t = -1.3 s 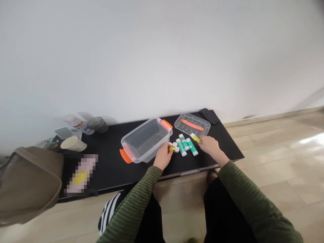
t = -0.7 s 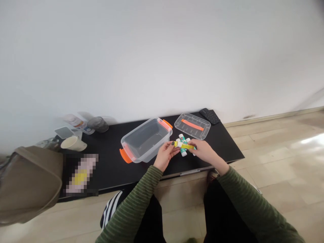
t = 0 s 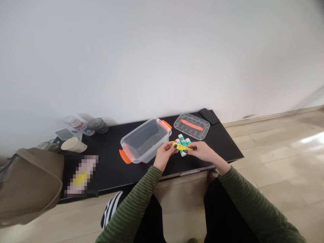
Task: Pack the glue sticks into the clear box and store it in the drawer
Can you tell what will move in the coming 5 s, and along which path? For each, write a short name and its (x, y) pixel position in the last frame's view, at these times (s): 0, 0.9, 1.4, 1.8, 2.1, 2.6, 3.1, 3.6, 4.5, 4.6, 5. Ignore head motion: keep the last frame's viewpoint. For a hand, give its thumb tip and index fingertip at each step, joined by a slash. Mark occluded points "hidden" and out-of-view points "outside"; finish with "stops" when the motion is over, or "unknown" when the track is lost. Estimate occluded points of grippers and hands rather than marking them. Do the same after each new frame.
yellow glue stick: (184, 148) (196, 142) (193, 143) stops
green glue stick: (188, 142) (188, 142) (190, 146) (189, 145) (182, 149) (186, 147) (186, 148) (195, 143) (187, 143) stops
yellow glue cap: (176, 144) (192, 139) stops
white glue cap: hidden (176, 152) (175, 149) (172, 145) (173, 143) (173, 143) (174, 144) (189, 139) (186, 139) stops
left hand: (176, 146)/(176, 143) (175, 155)/(175, 151) (179, 151)/(176, 147) (174, 145)/(175, 145) (171, 143)/(174, 143) (174, 144)/(173, 143) (176, 146)/(176, 143) (174, 147)/(176, 141) (176, 150)/(177, 148) (175, 150)/(177, 147) (172, 152)/(174, 148)
right hand: (187, 151)/(186, 151) (199, 144)/(200, 141) (192, 151)/(194, 146) (192, 149)/(194, 149) (187, 153)/(186, 149) (189, 149)/(185, 143) (188, 153)/(185, 147) (195, 148)/(198, 146) (186, 145)/(187, 144) (185, 145)/(187, 144) (181, 147)/(183, 147)

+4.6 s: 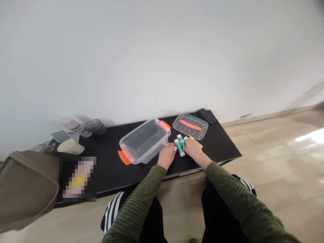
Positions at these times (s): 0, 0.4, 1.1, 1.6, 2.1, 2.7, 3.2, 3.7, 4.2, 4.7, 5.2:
green glue stick: (182, 142) (178, 142) (178, 147) (182, 148) (182, 149) (184, 147) stops
green glue stick: (180, 148) (180, 148) (180, 148) (180, 148) (180, 148) (180, 148) (180, 148) (172, 150) (173, 149) (177, 155) (180, 153)
white glue cap: (175, 148) (171, 150) (170, 143) (174, 145) (174, 146) (180, 142) stops
left hand: (175, 150)/(176, 147) (172, 152)/(173, 149) (169, 143)/(171, 143) (171, 144)/(172, 143) (173, 145)/(173, 142) (170, 148)/(171, 142) (165, 153)/(169, 148) (164, 154)/(168, 151) (169, 150)/(170, 148) (169, 143)/(170, 146) (171, 143)/(172, 146)
right hand: (184, 145)/(186, 144) (180, 147)/(183, 147) (185, 153)/(185, 149) (188, 151)/(185, 146) (187, 153)/(184, 149) (185, 154)/(188, 152) (185, 152)/(187, 147) (175, 153)/(178, 150) (177, 153)/(179, 152) (182, 159)/(183, 156) (184, 157)/(182, 152)

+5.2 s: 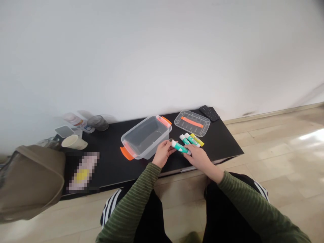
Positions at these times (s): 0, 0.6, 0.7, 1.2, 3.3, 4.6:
clear plastic box with orange latches: (146, 138) (146, 138) (146, 138) (147, 137) (164, 149) (165, 148)
green glue stick: (186, 142) (186, 142) (186, 142) hidden hidden (177, 128)
green glue stick: (181, 148) (179, 153) (178, 156) (184, 144) (145, 169) (146, 168)
white glue cap: (182, 137) (182, 137) (182, 137) hidden hidden (179, 115)
white glue cap: (173, 143) (174, 144) (176, 146) (183, 133) (149, 156) (150, 156)
left hand: (172, 140)/(173, 143) (174, 141)/(177, 141) (176, 143)/(177, 140) (133, 138)/(126, 133) (141, 150)/(140, 144) (142, 149)/(141, 144)
right hand: (185, 154)/(183, 148) (180, 158)/(180, 157) (178, 161)/(180, 159) (184, 145)/(186, 149) unknown

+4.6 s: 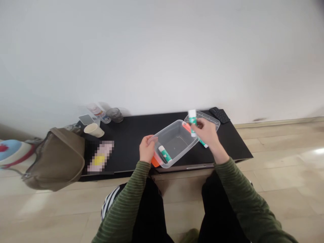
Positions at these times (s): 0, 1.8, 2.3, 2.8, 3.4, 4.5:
green glue stick: (204, 143) (204, 143) (203, 144) (203, 145) (189, 122) (175, 149)
green glue stick: (193, 123) (171, 152) stops
white glue cap: hidden hidden hidden hidden (186, 114) (171, 143)
white glue cap: (192, 113) (166, 146) stops
right hand: (193, 125)/(194, 125) (202, 138)/(201, 136) unknown

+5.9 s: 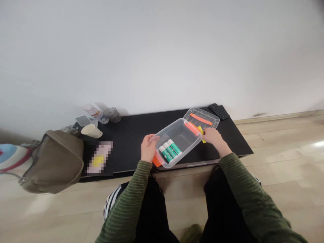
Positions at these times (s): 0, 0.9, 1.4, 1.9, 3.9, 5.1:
clear lid with orange handle: (202, 119) (202, 119) (202, 119) (199, 119) (181, 137) (178, 139)
yellow glue stick: (202, 134) (180, 145) (180, 146) (183, 144) stops
yellow glue cap: (199, 129) (177, 141) (177, 142) (180, 140) hidden hidden
right hand: (200, 137)/(203, 136) (184, 148)/(183, 143) (185, 150)/(182, 148) (206, 120)/(204, 120) (192, 115)/(192, 121) (194, 132)/(194, 130)

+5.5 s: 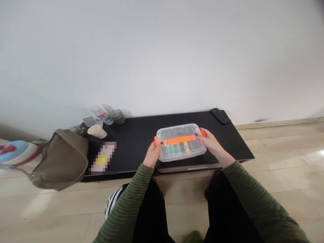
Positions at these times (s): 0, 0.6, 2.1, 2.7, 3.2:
right hand: (196, 135)/(198, 129) (196, 135)/(200, 126) (211, 135)/(209, 131) (194, 168)/(193, 168) unknown

